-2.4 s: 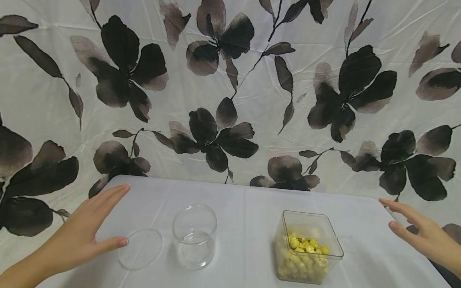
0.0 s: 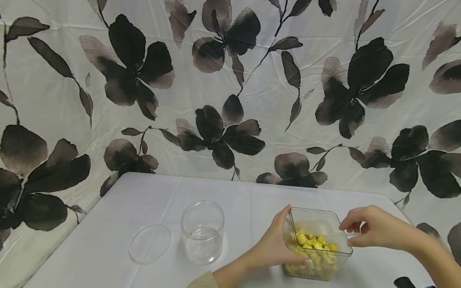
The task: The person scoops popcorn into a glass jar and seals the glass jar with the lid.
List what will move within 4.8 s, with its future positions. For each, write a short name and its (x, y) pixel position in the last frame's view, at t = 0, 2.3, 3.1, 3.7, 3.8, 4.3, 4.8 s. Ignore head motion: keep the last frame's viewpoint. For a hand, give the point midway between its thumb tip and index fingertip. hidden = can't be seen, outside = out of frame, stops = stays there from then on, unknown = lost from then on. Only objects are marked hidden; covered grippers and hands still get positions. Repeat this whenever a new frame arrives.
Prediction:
translucent plastic scoop: (328, 242) hidden (322, 228) stops

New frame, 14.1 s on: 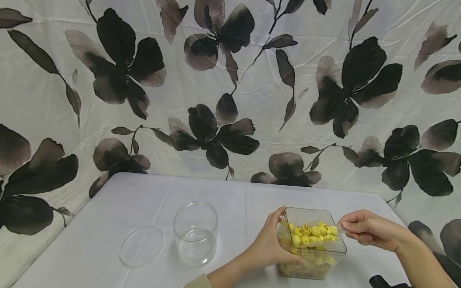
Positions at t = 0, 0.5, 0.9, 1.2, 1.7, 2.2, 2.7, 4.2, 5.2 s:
translucent plastic scoop: (318, 237) (319, 236) (321, 232) (323, 229) (319, 233) (317, 232) (319, 229) (317, 223) (318, 218)
scoopful of yellow popcorn: (316, 233) (317, 232) (318, 228) (320, 226) (317, 230) (316, 228) (317, 226) (316, 220) (316, 215)
right hand: (333, 227) (334, 226) (336, 225) (339, 223) (334, 224) (331, 223) (333, 221) (332, 219) (334, 215)

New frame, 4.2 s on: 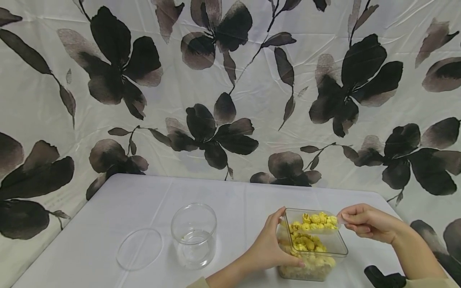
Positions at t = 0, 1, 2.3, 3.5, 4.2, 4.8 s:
translucent plastic scoop: (317, 224) (318, 219) (307, 205) (270, 197) (235, 205) (215, 212)
scoopful of yellow popcorn: (316, 221) (316, 215) (304, 202) (267, 193) (231, 203) (213, 210)
left hand: (287, 229) (286, 229) (257, 213) (177, 212) (180, 223) (183, 227)
right hand: (332, 220) (335, 216) (325, 204) (287, 196) (252, 199) (234, 204)

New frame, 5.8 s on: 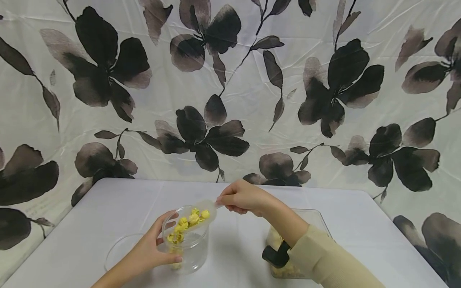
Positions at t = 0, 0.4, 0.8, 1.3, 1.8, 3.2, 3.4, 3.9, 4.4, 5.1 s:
translucent plastic scoop: (194, 219) (192, 217) (197, 212) (216, 202) (231, 203) (280, 196) (284, 196) (301, 195) (319, 193) (322, 205)
scoopful of yellow popcorn: (187, 226) (186, 252) stops
left hand: (175, 230) (174, 230) (175, 230) (175, 230) (174, 229) (165, 202) (170, 197) (187, 191) (219, 197) (264, 221)
right hand: (212, 203) (208, 202) (215, 199) (236, 193) (251, 195) (296, 189) (301, 189) (319, 189) (338, 187) (333, 194)

